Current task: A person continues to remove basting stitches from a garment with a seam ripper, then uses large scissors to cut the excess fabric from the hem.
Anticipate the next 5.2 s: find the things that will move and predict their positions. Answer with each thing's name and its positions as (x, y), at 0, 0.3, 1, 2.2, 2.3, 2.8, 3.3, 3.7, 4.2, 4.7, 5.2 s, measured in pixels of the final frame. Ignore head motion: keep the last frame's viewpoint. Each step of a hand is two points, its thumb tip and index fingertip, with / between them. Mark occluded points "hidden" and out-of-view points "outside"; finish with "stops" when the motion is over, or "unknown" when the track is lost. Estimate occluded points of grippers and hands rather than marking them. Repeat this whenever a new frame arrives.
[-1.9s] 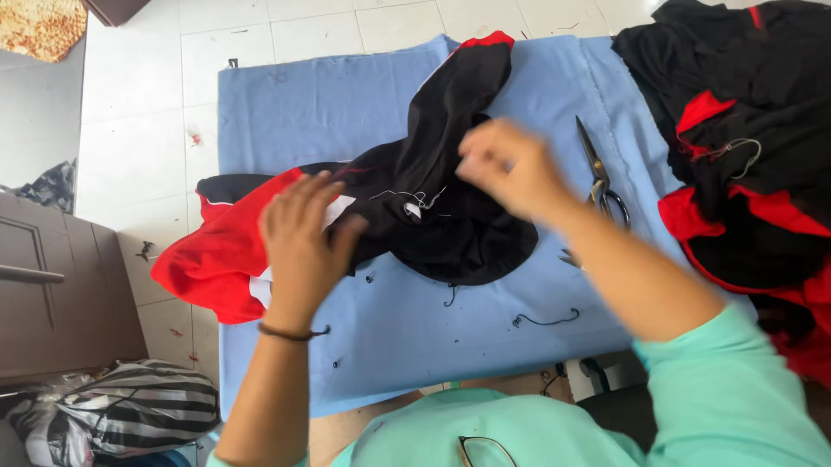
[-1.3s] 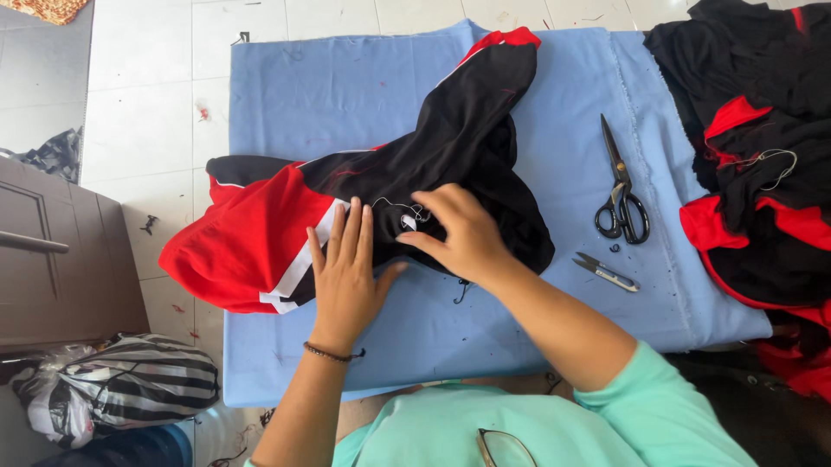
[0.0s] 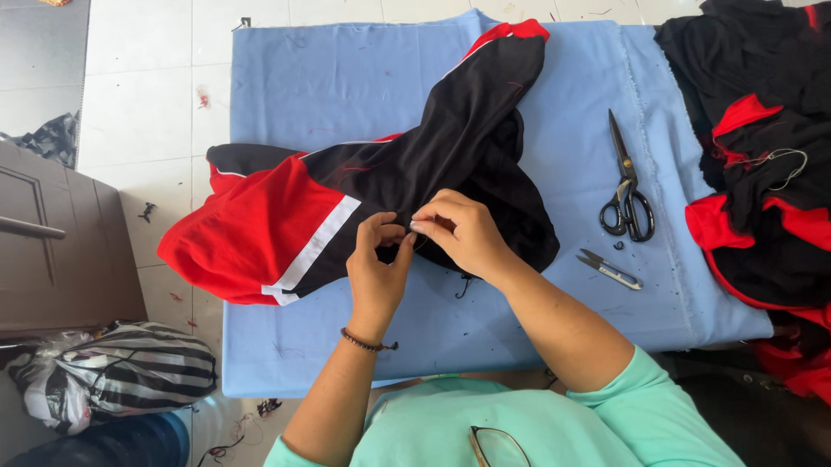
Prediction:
red, black and white jacket: (383, 192) (383, 192) (407, 194) (402, 195) (402, 197) (395, 193) stops
small thread snips: (610, 270) (610, 270) (610, 270) (458, 242) (456, 242) (447, 228) (403, 227) (426, 239) (444, 242) stops
white basting thread: (412, 227) (436, 225) hidden (421, 365) stops
left hand: (412, 239)/(393, 218) (416, 243)/(407, 227) (436, 250)/(445, 249) (446, 253)/(447, 257) (447, 252)/(446, 255) (431, 263)/(429, 267) (424, 263)/(425, 270) (380, 180)/(370, 152) (236, 188)/(242, 195) (15, 436)/(15, 455) (230, 242)/(212, 229)
right hand: (416, 223)/(414, 219) (440, 216)/(436, 222) (435, 327)/(427, 328) (452, 245)/(454, 233) (451, 246)/(453, 236) (438, 236)/(442, 215) (407, 228)/(406, 217) (416, 244)/(416, 220) (439, 238)/(435, 236) (434, 241)/(434, 237) (429, 241)/(434, 237)

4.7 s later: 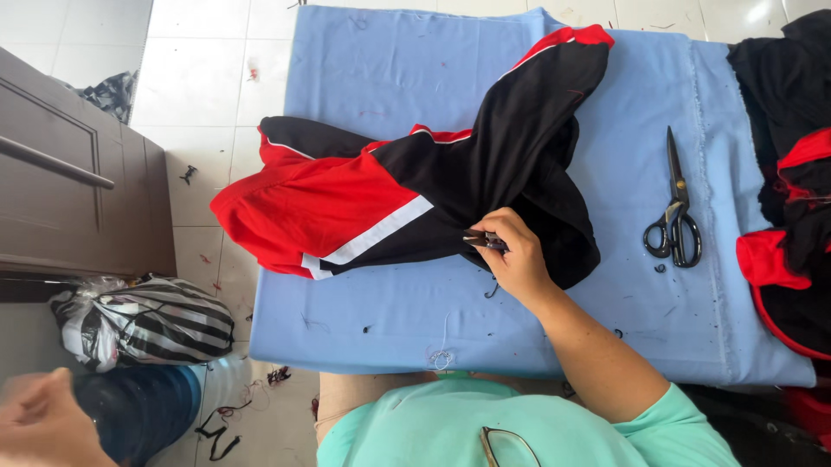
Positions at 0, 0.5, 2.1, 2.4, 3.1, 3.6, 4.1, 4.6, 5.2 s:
red, black and white jacket: (435, 184) (437, 186) (439, 186) (437, 189) (432, 189) (448, 189) (443, 193) (476, 159) (499, 157)
small thread snips: (487, 240) (483, 246) (513, 236) (509, 238) (595, 87) (696, 166) (494, 257) (729, 56) (605, 154)
left hand: (56, 371)/(54, 388) (277, 213)/(262, 199) (411, 108)/(397, 105) (272, 72)/(264, 77) unknown
right hand: (473, 238)/(474, 233) (468, 237)/(474, 233) (476, 239)/(479, 234) (473, 241)/(477, 237) (565, 94)/(578, 106) (644, 185)/(651, 188) (448, 262)/(448, 244) (680, 31)/(699, 45) (579, 156)/(589, 133)

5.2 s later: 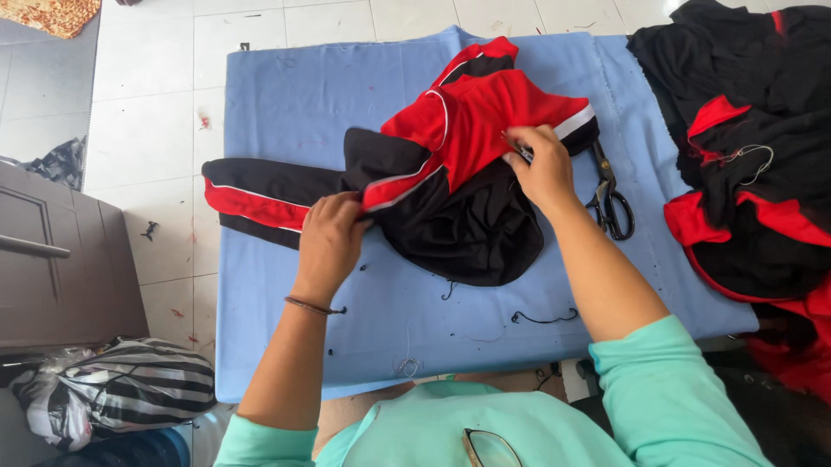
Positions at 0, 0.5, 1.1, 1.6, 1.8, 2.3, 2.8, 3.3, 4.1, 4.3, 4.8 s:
red, black and white jacket: (435, 169) (436, 216) (429, 216) (429, 208) (428, 208) (423, 205) (432, 205) (431, 202) (437, 203) (435, 204) (425, 213)
small thread snips: (523, 152) (566, 221) (469, 190) (468, 196) (468, 195) (449, 216) (457, 180) (454, 204) (506, 168) (494, 169) (549, 177)
left hand: (369, 223)/(360, 212) (351, 305)/(339, 295) (391, 272)/(350, 216) (394, 227)/(384, 228) (386, 225)/(381, 227) (375, 215)/(375, 220) (418, 194)/(410, 191) (403, 188)/(399, 194) (305, 201)/(313, 201) (176, 278)/(197, 289) (157, 343)/(157, 334)
right hand: (506, 157)/(510, 135) (536, 219)/(530, 220) (444, 186)/(428, 177) (443, 189)/(429, 178) (443, 189)/(429, 179) (419, 222)/(418, 199) (462, 185)/(456, 182) (435, 203)/(438, 192) (471, 174)/(502, 160) (478, 167)/(491, 161) (533, 162)/(527, 166)

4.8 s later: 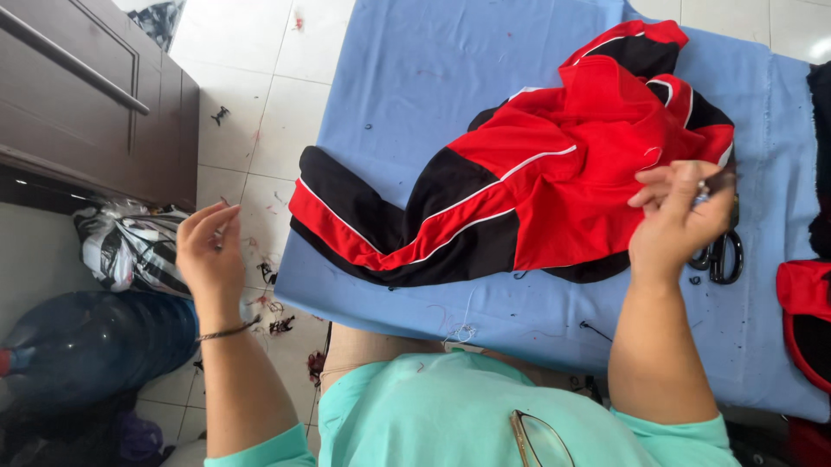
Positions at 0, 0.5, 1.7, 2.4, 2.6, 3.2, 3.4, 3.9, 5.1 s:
red, black and white jacket: (539, 182) (539, 182) (647, 143) (638, 125) (597, 120) (584, 121) (591, 121) (595, 118) (598, 105)
small thread snips: (701, 189) hidden (673, 296) (508, 306) hidden hidden hidden hidden (598, 200)
left hand: (234, 219)/(236, 210) (395, 266)/(399, 251) outside (549, 129)/(583, 98) (548, 241)/(562, 234) (568, 374)/(590, 319) (496, 341)/(496, 280) (420, 269)/(398, 238) (527, 341)/(537, 286)
right hand: (692, 167)/(679, 170) (477, 304)/(480, 302) (675, 308)/(674, 282) (520, 306)/(509, 288) (575, 204)/(572, 179) (581, 194)/(573, 175) (579, 193)/(573, 176) (591, 195)/(578, 175) (588, 191)/(582, 173)

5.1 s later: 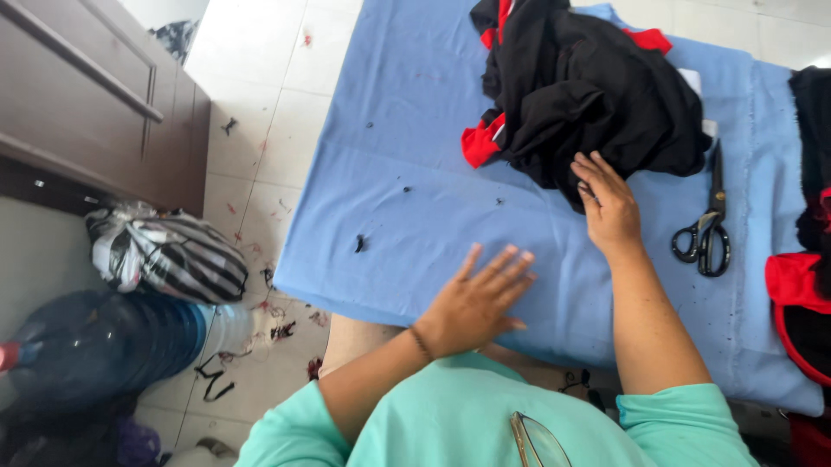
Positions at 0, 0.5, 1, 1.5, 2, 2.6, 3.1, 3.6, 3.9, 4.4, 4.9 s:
red, black and white jacket: (584, 101) (586, 101) (590, 91) (591, 92) (600, 77) (571, 132) (546, 167) (548, 178) (544, 174) (544, 174) (542, 181)
small thread snips: (587, 191) (587, 193) (587, 188) (592, 184) (671, 211) (780, 247) (673, 222) (673, 241) (804, 322) (723, 262) (653, 210)
left hand: (521, 326)/(529, 272) (302, 228)/(258, 217) (531, 287)/(549, 241) (413, 158)/(406, 119) (460, 55)/(450, 38) (251, 137)/(250, 121) (400, 183)/(409, 164) (440, 213)/(438, 175) (432, 209)/(442, 186) (431, 210)/(444, 191) (423, 223)/(445, 208)
right hand: (577, 182)/(571, 165) (582, 183)/(574, 165) (578, 185)/(574, 163) (583, 181)/(578, 160) (676, 150)/(681, 135) (751, 231)/(757, 222) (632, 200)/(646, 188) (645, 219)/(646, 214) (756, 296)/(735, 332) (582, 189)/(601, 157) (611, 201)/(620, 181)

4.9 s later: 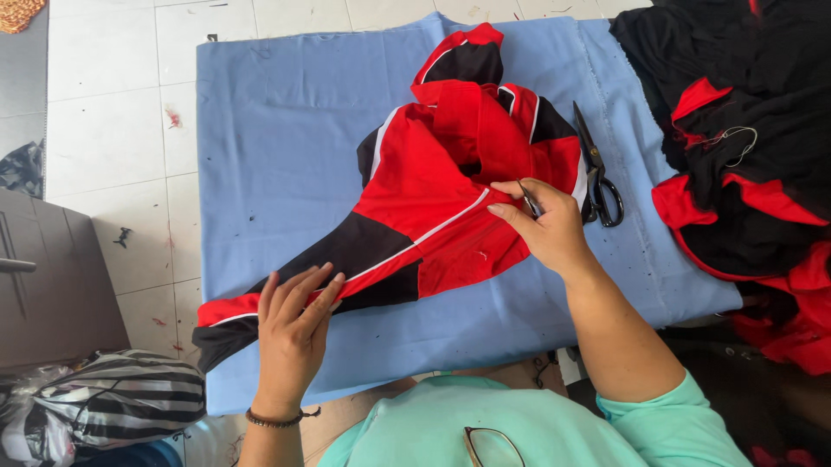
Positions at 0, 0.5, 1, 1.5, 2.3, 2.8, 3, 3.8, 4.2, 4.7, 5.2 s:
red, black and white jacket: (428, 208) (445, 252) (408, 154) (397, 283) (397, 283) (393, 274) (407, 204) (421, 287) (405, 287) (439, 301) (453, 302)
small thread snips: (531, 202) (560, 215) (704, 192) (575, 227) (495, 263) (498, 198) (578, 110) (596, 221) (670, 237) (806, 267) (793, 286)
left hand: (328, 299)/(342, 278) (362, 285)/(348, 259) (145, 206)/(128, 208) (282, 299)/(282, 287) (123, 336)/(55, 318) (300, 157)/(311, 144) (138, 141)/(151, 142) (228, 332)/(214, 322) (240, 331)/(221, 318) (241, 334)/(222, 308) (662, 296)/(669, 280)
right hand: (493, 207)/(494, 185) (515, 219)/(516, 203) (635, 172)/(639, 189) (540, 234)/(539, 238) (464, 251)/(464, 249) (474, 212)/(482, 191) (550, 117)/(564, 105) (570, 208)/(568, 215) (488, 194)/(493, 189) (738, 265)/(747, 254) (683, 270)/(692, 264)

